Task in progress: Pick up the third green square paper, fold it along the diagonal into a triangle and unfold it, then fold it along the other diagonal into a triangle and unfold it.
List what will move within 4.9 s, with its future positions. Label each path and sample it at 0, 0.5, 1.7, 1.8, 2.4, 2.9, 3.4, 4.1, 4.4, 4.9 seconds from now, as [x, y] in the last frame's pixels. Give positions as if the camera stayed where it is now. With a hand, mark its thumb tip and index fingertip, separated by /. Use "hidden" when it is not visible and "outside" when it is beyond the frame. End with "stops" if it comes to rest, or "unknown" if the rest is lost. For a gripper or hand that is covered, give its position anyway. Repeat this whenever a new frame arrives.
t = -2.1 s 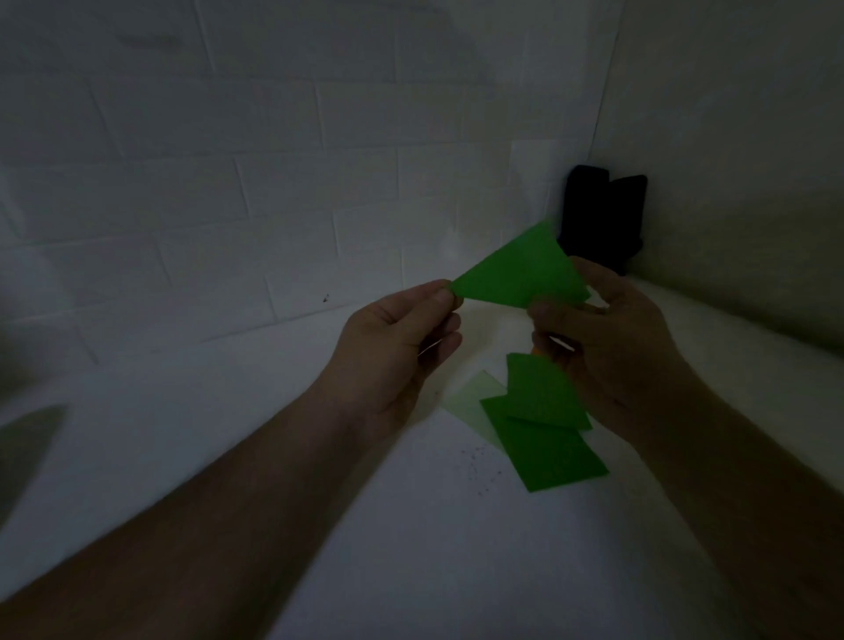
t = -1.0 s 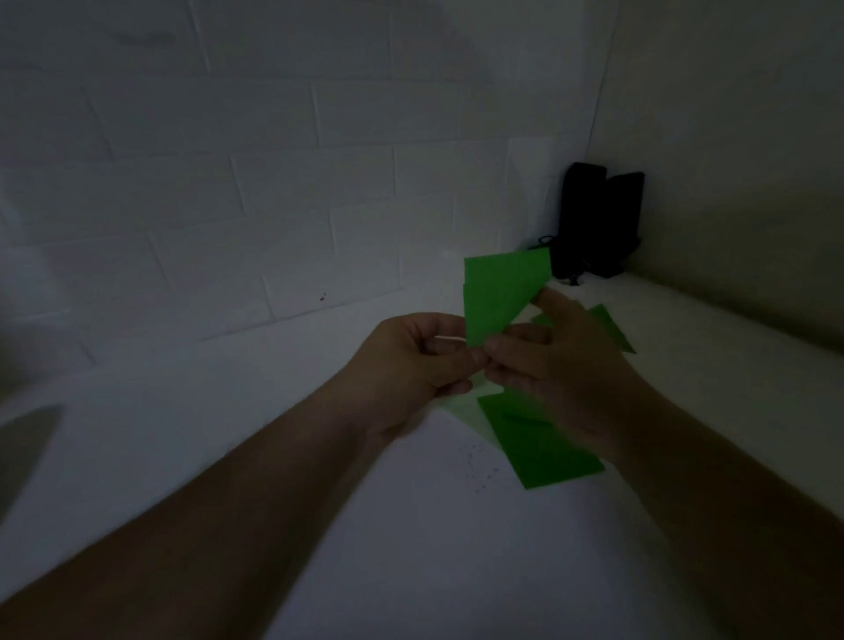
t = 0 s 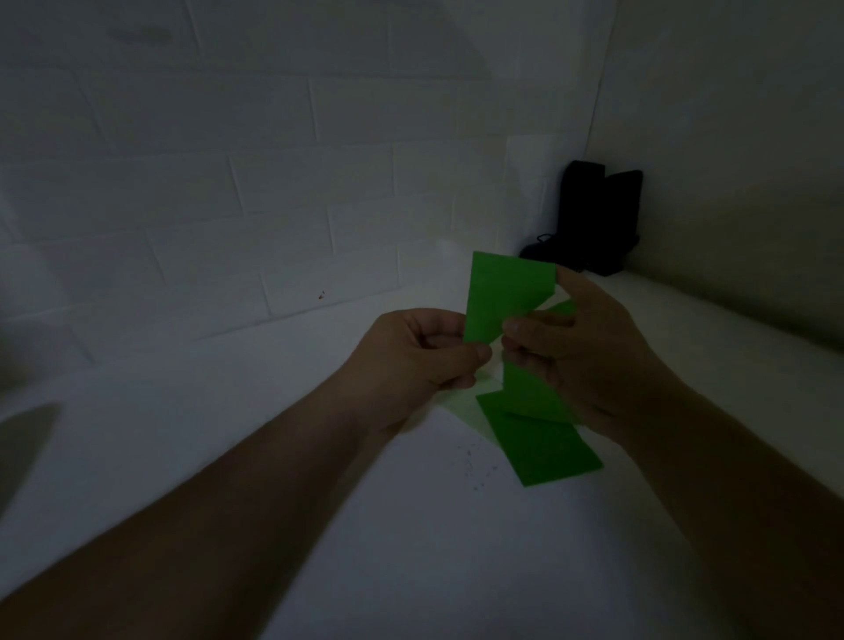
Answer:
green square origami paper: [502, 290] [500, 299] [469, 305] [473, 305] [475, 290] [477, 285] [474, 299] [487, 304] [483, 330] [480, 347]
left hand: [480, 357]/[486, 340] [476, 373]/[482, 351] [464, 328]/[464, 305] [459, 331]/[464, 308] [460, 309]/[460, 301] [455, 304]/[451, 306] [447, 312]/[439, 305] [460, 309]/[465, 295] [469, 319]/[477, 300] [471, 325]/[481, 312]
right hand: [502, 327]/[527, 276] [543, 302]/[576, 253] [515, 327]/[512, 310] [509, 339]/[506, 312] [510, 307]/[510, 302] [510, 308]/[528, 304] [512, 314]/[527, 296] [518, 301]/[524, 296] [505, 317]/[515, 295] [505, 325]/[503, 308]

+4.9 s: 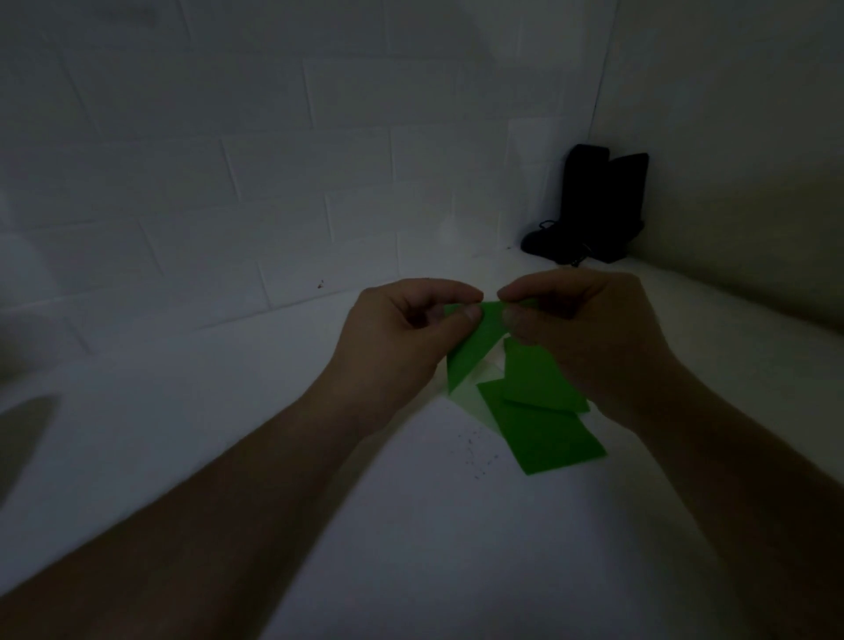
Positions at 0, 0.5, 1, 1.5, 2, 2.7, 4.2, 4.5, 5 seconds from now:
green square origami paper: [480, 334] [473, 339] [476, 346] [477, 348] [471, 377] [467, 363] [476, 367] [479, 363] [483, 356]
left hand: [471, 312]/[481, 298] [463, 317]/[468, 304] [465, 324]/[471, 311] [454, 317]/[470, 301] [472, 337]/[473, 301] [467, 334]/[450, 287] [482, 335]/[463, 296] [480, 335]/[463, 294] [467, 327]/[457, 290]
right hand: [506, 311]/[504, 294] [507, 319]/[499, 306] [497, 324]/[498, 310] [503, 329]/[497, 305] [491, 343]/[482, 298] [499, 337]/[498, 283] [503, 339]/[511, 266] [508, 336]/[515, 266] [514, 330]/[514, 262]

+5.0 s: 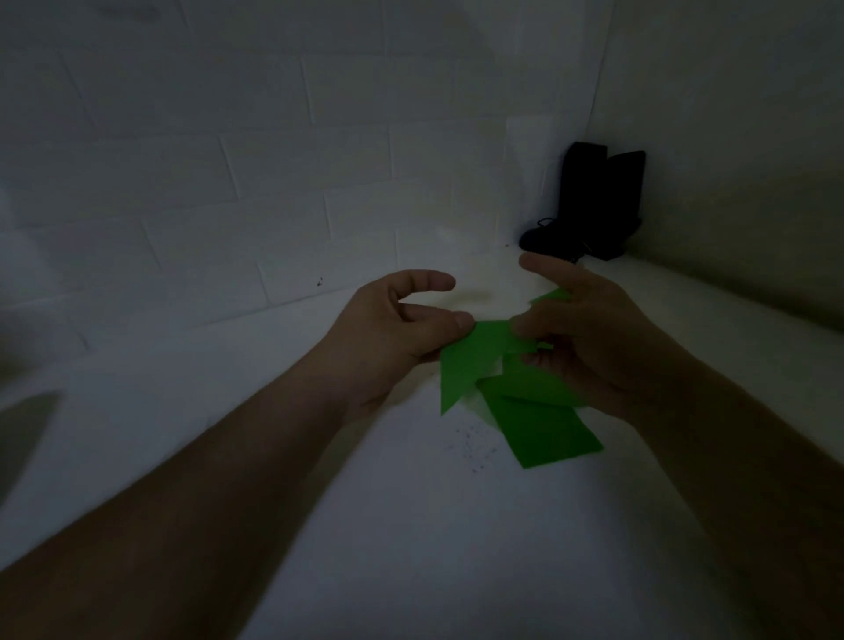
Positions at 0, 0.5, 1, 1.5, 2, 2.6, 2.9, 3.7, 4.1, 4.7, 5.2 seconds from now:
green square origami paper: [481, 351] [485, 345] [490, 349] [482, 291] [498, 336] [492, 353] [485, 354] [477, 316] [474, 299] [479, 291] [489, 260]
left hand: [466, 323]/[455, 286] [459, 321]/[452, 288] [455, 324]/[458, 299] [462, 323]/[459, 300] [467, 312]/[472, 313] [460, 340]/[473, 316] [445, 331]/[455, 300] [444, 326]/[443, 256] [453, 324]/[471, 314] [443, 320]/[465, 307] [468, 336]/[476, 293]
right hand: [512, 326]/[512, 258] [515, 321]/[515, 258] [515, 319]/[509, 260] [523, 286]/[519, 273] [499, 329]/[492, 307] [482, 348]/[471, 316] [493, 356]/[470, 303] [496, 313]/[482, 309] [498, 313]/[488, 306] [488, 354]/[476, 318] [498, 305]/[507, 295]

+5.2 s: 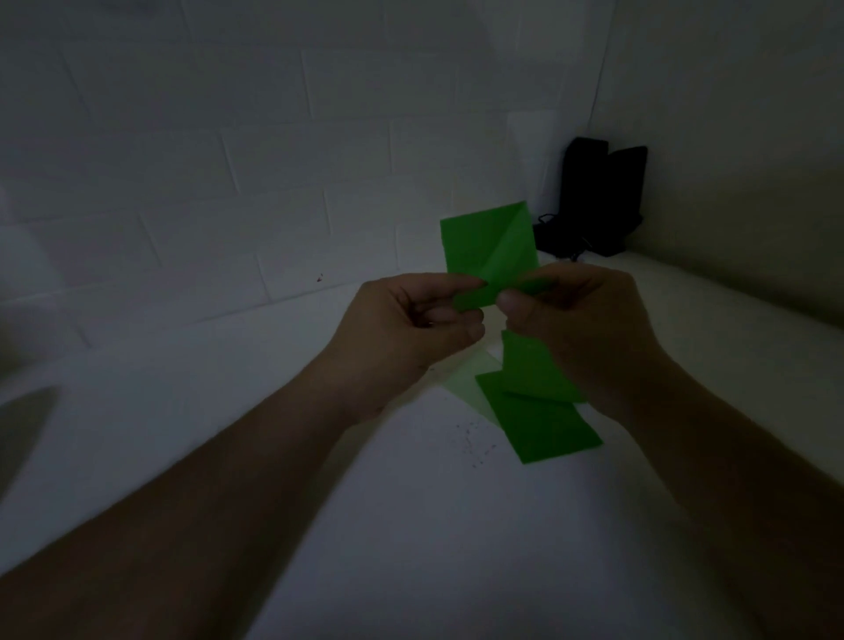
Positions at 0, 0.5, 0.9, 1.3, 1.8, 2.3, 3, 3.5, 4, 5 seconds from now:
green square origami paper: [489, 255] [490, 270] [488, 272] [506, 275] [496, 281] [484, 281] [492, 287] [481, 376] [465, 368] [446, 371]
left hand: [468, 331]/[476, 289] [464, 318]/[466, 274] [457, 309]/[463, 276] [477, 318]/[437, 228] [472, 321]/[432, 226] [460, 318]/[425, 234] [452, 306]/[451, 291] [467, 335]/[462, 275] [463, 324]/[452, 277] [464, 351]/[456, 274]
right hand: [498, 300]/[508, 291] [507, 294]/[518, 269] [501, 302]/[523, 244] [484, 319]/[524, 239] [494, 320]/[529, 243] [505, 301]/[532, 241] [484, 329]/[477, 313] [485, 334]/[481, 279] [493, 355]/[466, 296] [482, 354]/[482, 347]

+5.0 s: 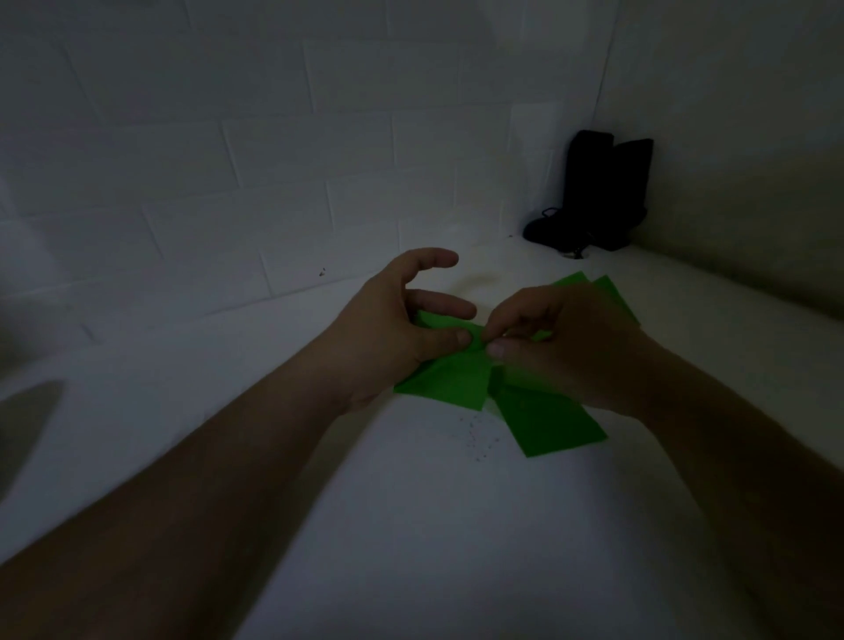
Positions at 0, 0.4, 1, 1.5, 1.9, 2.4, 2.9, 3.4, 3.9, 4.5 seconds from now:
left hand: [467, 344]/[460, 267] [470, 347]/[466, 264] [481, 348]/[475, 262] [469, 339]/[461, 256] [464, 335]/[463, 265] [483, 338]/[480, 265] [474, 339]/[472, 269] [466, 330]/[466, 290] [465, 329]/[473, 311] [472, 360]/[480, 293]
right hand: [485, 347]/[486, 340] [483, 343]/[480, 337] [486, 333]/[484, 324] [498, 327]/[491, 315] [492, 338]/[487, 322] [497, 342]/[494, 320] [489, 347]/[482, 330] [490, 349]/[484, 317] [481, 369]/[476, 341] [482, 355]/[483, 349]

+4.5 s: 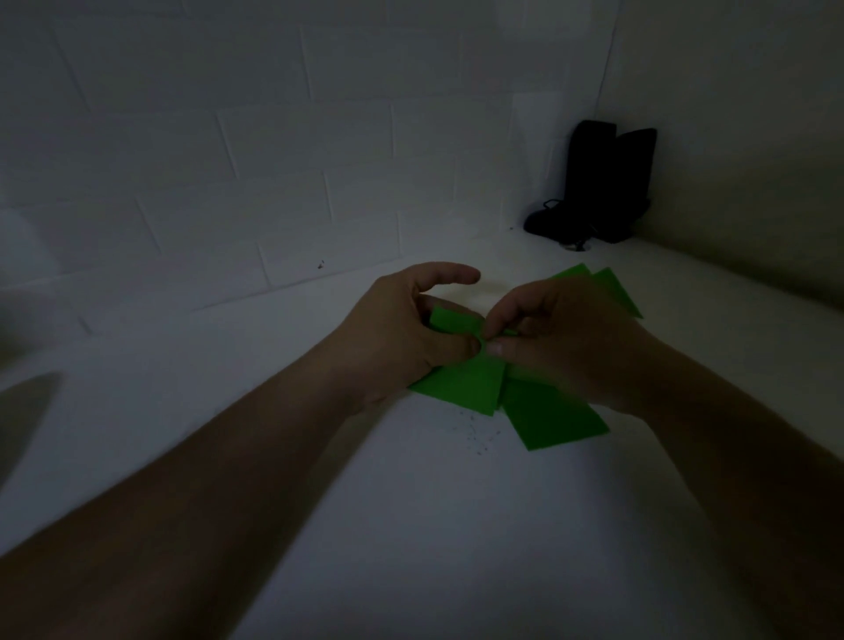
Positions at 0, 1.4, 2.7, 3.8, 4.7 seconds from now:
left hand: [473, 352]/[481, 285] [473, 335]/[476, 310] [477, 351]/[463, 292] [472, 360]/[460, 268] [484, 352]/[464, 255]
right hand: [483, 348]/[485, 342] [504, 337]/[498, 325] [489, 347]/[484, 341] [495, 340]/[491, 304] [495, 355]/[486, 270]

